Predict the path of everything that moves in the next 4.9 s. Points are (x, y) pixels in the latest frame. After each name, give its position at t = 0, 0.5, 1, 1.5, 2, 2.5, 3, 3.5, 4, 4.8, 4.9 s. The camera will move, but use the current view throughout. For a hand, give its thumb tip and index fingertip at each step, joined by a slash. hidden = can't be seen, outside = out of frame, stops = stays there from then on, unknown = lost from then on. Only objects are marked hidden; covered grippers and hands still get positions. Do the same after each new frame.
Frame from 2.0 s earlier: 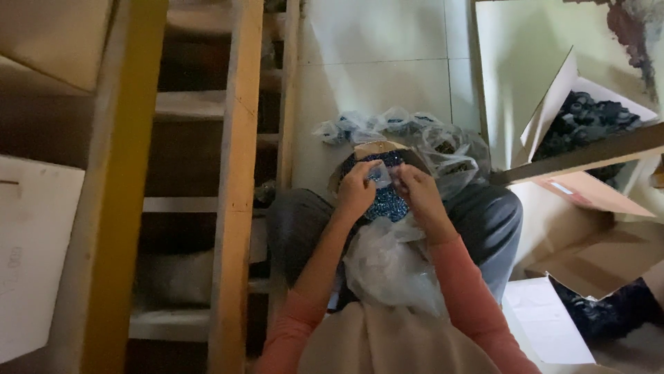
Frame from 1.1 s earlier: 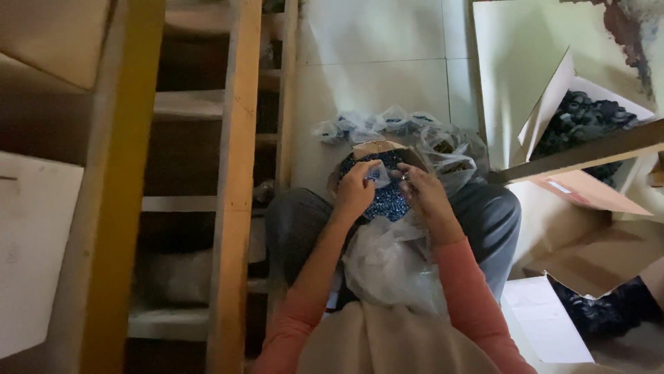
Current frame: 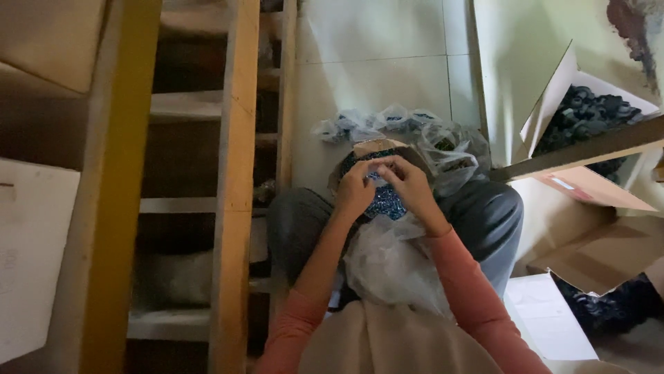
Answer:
small clear plastic bag: (377, 176) (378, 174) (377, 176) (376, 175) (375, 175) (377, 173) (378, 177) (370, 164) (373, 164) (373, 168) (373, 173)
left hand: (367, 178)/(378, 160) (366, 178)/(381, 158) (368, 178)/(371, 162) (369, 178)/(371, 161) (370, 177)/(376, 159) (366, 178)/(380, 157) (369, 168)/(374, 163) (358, 164)/(367, 159) (362, 167)/(377, 156) (359, 172)/(377, 153) (360, 173)/(378, 156)
right hand: (374, 166)/(373, 157) (407, 179)/(407, 168) (379, 169)/(379, 151) (380, 166)/(373, 153) (379, 168)/(371, 151) (382, 166)/(377, 144) (384, 179)/(385, 177) (392, 172)/(391, 170) (370, 198)/(370, 192) (403, 191)/(394, 183) (406, 186)/(395, 183)

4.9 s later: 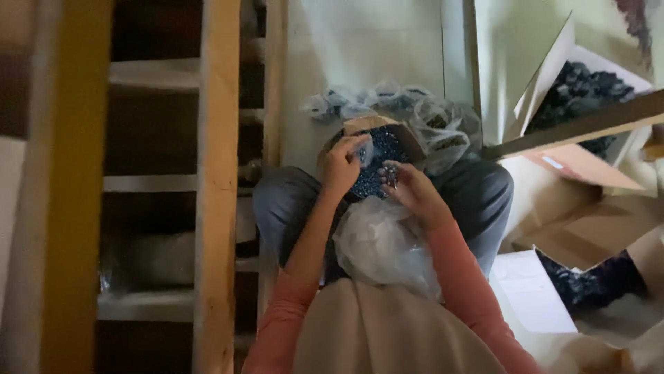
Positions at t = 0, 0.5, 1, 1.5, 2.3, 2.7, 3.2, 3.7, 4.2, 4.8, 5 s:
right hand: (397, 166)/(386, 162) (376, 155)/(370, 144) (396, 158)/(387, 155) (397, 167)/(390, 172) (398, 166)/(389, 161) (381, 149)/(370, 166) (394, 154)/(386, 152) (370, 156)/(372, 145) (399, 156)/(391, 157) (391, 169)/(383, 153) (391, 158)/(392, 150)

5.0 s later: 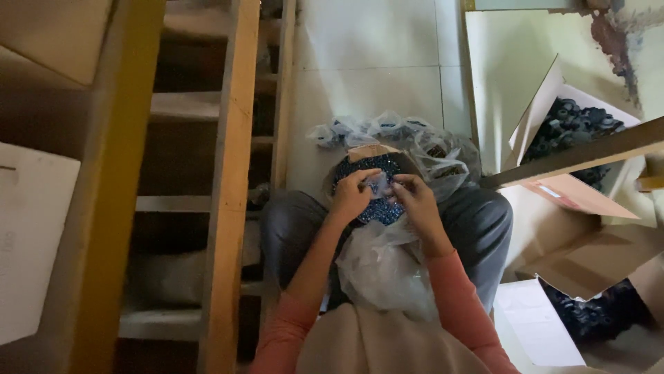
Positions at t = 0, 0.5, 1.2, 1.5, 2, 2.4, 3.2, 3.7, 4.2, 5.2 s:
right hand: (395, 185)/(396, 178) (372, 187)/(372, 176) (388, 179)/(387, 173) (393, 191)/(379, 178) (388, 187)/(386, 175) (398, 192)/(389, 183) (376, 210)/(362, 195) (372, 212)/(371, 204) (404, 188)/(398, 192) (390, 174)/(386, 181)

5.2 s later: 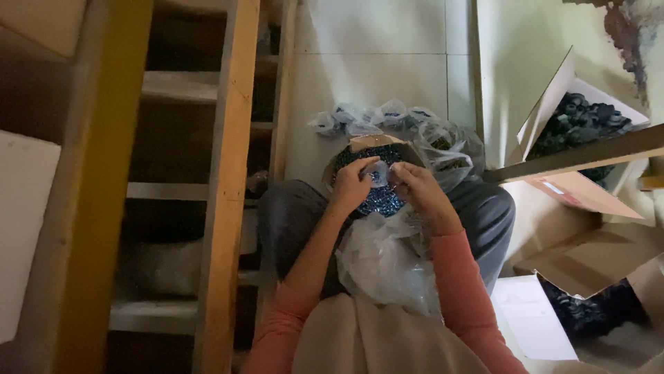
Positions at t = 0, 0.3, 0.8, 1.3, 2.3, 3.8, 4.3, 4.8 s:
right hand: (394, 165)/(389, 172) (391, 164)/(397, 156) (414, 166)/(407, 161) (395, 163)/(388, 161) (388, 157)/(390, 166) (400, 164)/(385, 162) (384, 176)/(383, 170) (400, 180)/(398, 169)

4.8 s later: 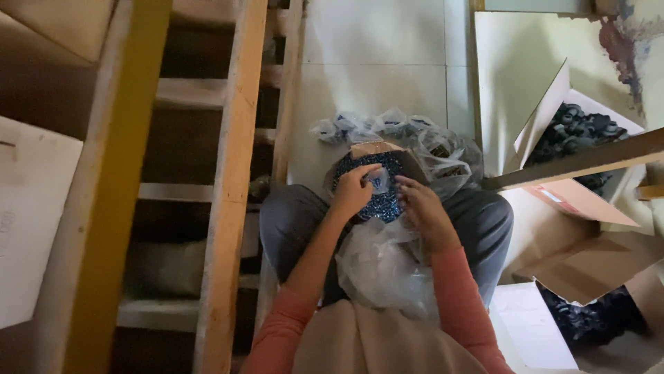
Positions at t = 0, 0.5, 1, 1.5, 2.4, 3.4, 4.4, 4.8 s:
right hand: (400, 186)/(398, 176) (383, 179)/(386, 172) (406, 172)/(407, 174) (381, 176)/(382, 169) (397, 182)/(394, 167) (391, 202)/(390, 200) (375, 208)/(377, 206) (376, 206)/(375, 203)

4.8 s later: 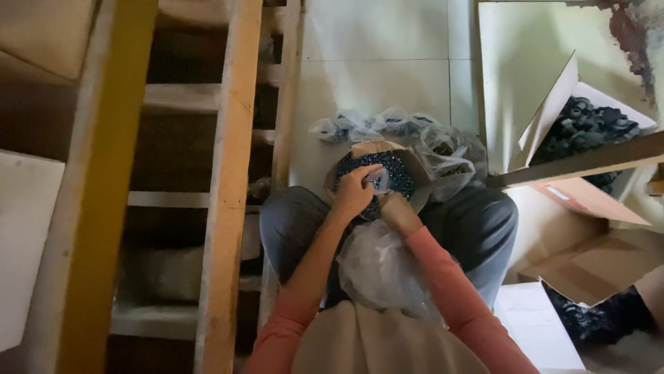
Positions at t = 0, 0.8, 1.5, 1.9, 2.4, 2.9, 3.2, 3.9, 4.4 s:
right hand: (378, 205)/(377, 203) (371, 231)/(367, 213) (357, 219)/(366, 218) (378, 192)/(377, 202) (405, 180)/(399, 171) (403, 172)/(395, 175) (403, 170)/(395, 187) (407, 187)/(398, 174) (383, 178)/(377, 168)

